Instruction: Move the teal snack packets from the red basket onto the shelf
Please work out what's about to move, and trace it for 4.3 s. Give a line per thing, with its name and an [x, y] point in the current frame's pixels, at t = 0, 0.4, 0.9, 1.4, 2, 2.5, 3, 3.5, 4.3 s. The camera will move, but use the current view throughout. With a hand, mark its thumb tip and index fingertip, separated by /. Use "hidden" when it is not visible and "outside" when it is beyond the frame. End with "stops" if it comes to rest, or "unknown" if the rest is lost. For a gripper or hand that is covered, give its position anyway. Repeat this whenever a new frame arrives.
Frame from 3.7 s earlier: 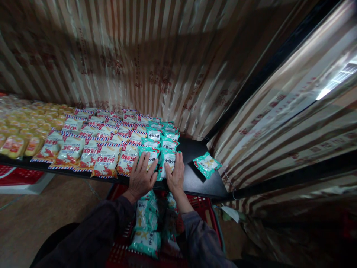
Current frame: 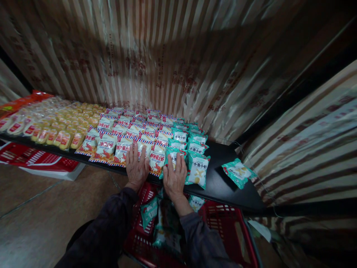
right hand: [165, 167]/[169, 155] [166, 167]/[169, 155] [166, 166]/[168, 155] [167, 168]/[170, 156] [196, 176]/[212, 167] [197, 176]/[214, 168] [194, 176]/[205, 164] stops

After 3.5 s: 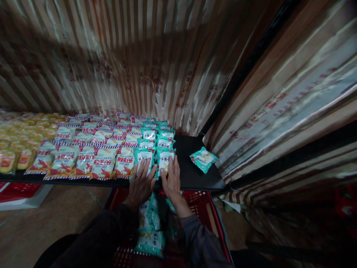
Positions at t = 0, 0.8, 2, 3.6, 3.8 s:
right hand: [162, 170]/[171, 156] [164, 169]/[172, 157] [166, 172]/[172, 160] [161, 219]/[161, 209] [162, 215]/[160, 210]

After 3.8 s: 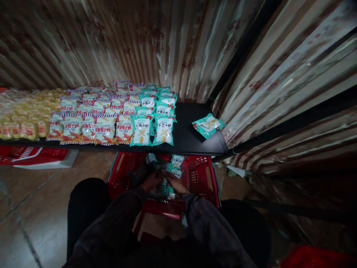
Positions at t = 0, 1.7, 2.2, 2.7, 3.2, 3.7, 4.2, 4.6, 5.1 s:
teal snack packet: [163, 179] [178, 190] [174, 199] [172, 197] [173, 197] [167, 193] [167, 201] [166, 202] [168, 208]
left hand: [163, 179]/[162, 172] [179, 191]/[173, 183] unknown

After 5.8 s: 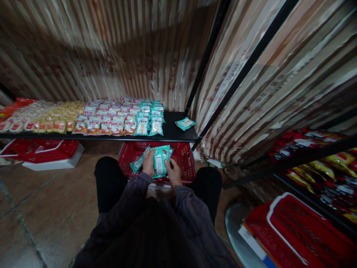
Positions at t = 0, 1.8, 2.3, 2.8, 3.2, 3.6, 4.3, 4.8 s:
teal snack packet: [160, 161] [160, 163] [160, 161] [161, 159] [165, 158] [171, 157] [171, 161] [169, 162]
right hand: [165, 161]/[165, 158] [169, 162]/[166, 157] [162, 165]/[165, 155] [157, 167]/[165, 154] [161, 165]/[169, 155] [171, 163]/[178, 156] [174, 164]/[176, 158] [173, 162]/[172, 160]

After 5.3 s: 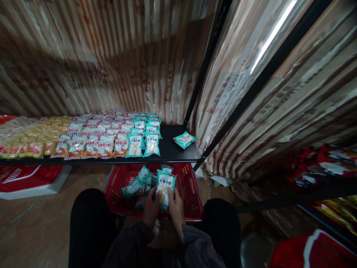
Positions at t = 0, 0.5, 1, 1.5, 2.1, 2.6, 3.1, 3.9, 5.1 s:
teal snack packet: [165, 189] [169, 182] [176, 174] [176, 167] [174, 143] [174, 136] [174, 129] [173, 121] [167, 119]
right hand: [169, 189]/[167, 187] [173, 184]/[171, 183] [180, 176]/[177, 178] [181, 168]/[176, 171] [178, 144]/[176, 144] [178, 138]/[177, 139] [178, 129]/[177, 130] [176, 123]/[175, 123] unknown

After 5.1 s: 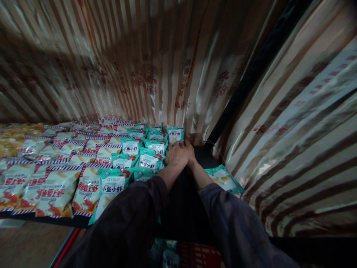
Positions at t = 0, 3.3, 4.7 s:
teal snack packet: [224, 181] [231, 216] hidden

